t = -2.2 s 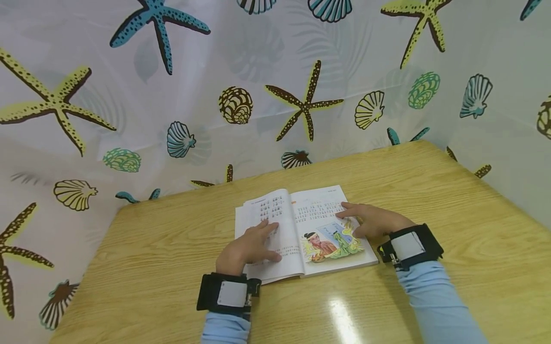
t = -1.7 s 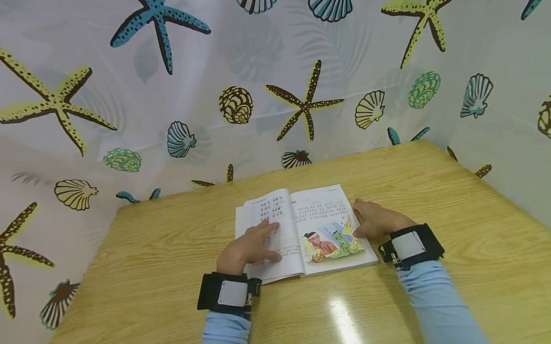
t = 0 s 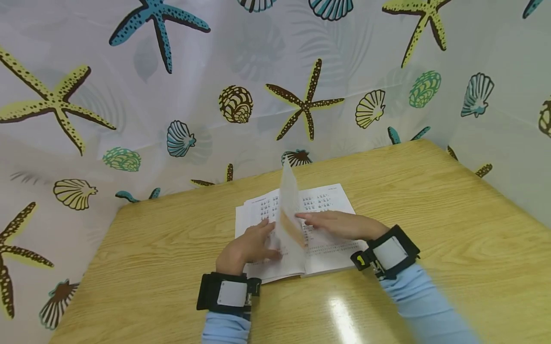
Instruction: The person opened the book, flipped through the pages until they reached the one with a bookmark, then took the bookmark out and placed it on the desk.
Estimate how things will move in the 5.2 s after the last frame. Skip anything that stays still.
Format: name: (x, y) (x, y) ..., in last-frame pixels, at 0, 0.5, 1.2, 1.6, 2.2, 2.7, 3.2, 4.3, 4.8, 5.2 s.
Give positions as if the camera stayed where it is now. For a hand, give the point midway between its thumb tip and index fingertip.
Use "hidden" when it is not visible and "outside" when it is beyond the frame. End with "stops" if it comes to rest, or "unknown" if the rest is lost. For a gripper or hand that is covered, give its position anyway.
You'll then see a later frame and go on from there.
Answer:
right hand: (301, 214) (292, 244) (292, 243) (291, 243) (292, 244) (309, 232) (338, 227) (350, 221) (348, 215) (348, 209)

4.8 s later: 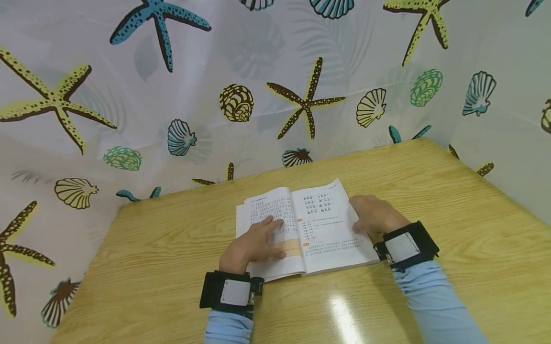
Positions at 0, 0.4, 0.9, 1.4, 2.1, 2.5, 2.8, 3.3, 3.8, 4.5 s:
right hand: (349, 214) (349, 208) (349, 211) (351, 212) (310, 208) (297, 236) (295, 242) (295, 242) (295, 242) (302, 233)

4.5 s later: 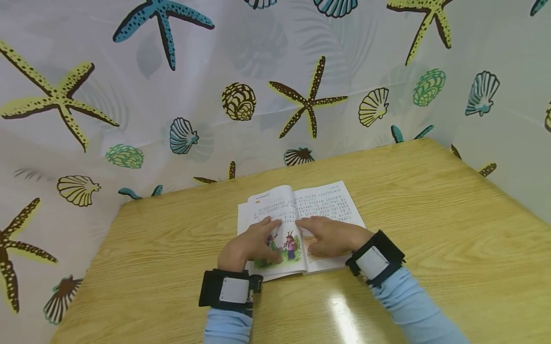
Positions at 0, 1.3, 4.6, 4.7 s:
right hand: (303, 232) (352, 216) (295, 241) (295, 241)

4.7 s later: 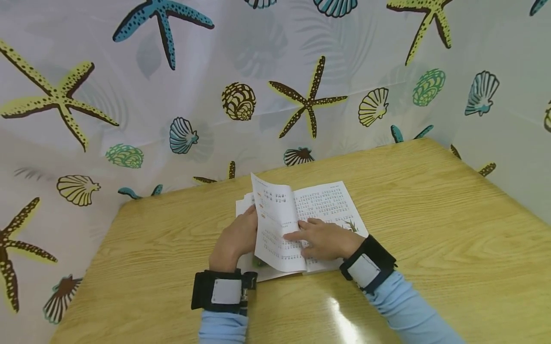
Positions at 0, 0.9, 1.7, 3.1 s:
left hand: (270, 212) (285, 237) stops
right hand: (295, 241) (294, 242) (329, 226) (347, 217)

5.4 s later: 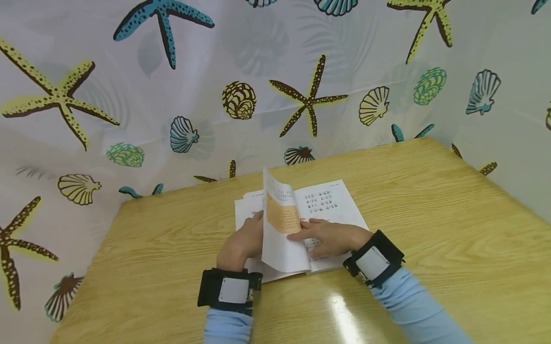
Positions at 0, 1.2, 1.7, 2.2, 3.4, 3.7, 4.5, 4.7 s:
left hand: (279, 221) (290, 234) stops
right hand: (300, 244) (308, 233) (342, 227) (348, 224) (354, 218) (355, 219) (350, 211) (350, 211)

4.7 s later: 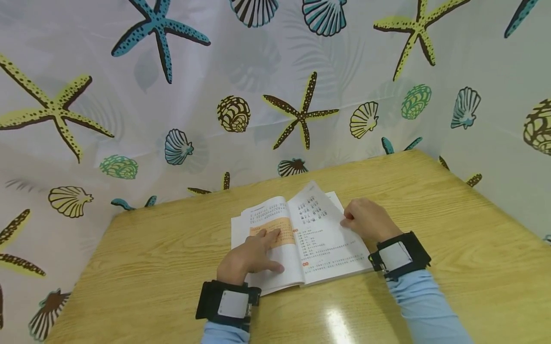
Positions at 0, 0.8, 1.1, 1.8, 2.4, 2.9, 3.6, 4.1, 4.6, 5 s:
right hand: (342, 221) (349, 229) (347, 224) (347, 222) (322, 215) (292, 250) (292, 251) (294, 249) (334, 233) (337, 231)

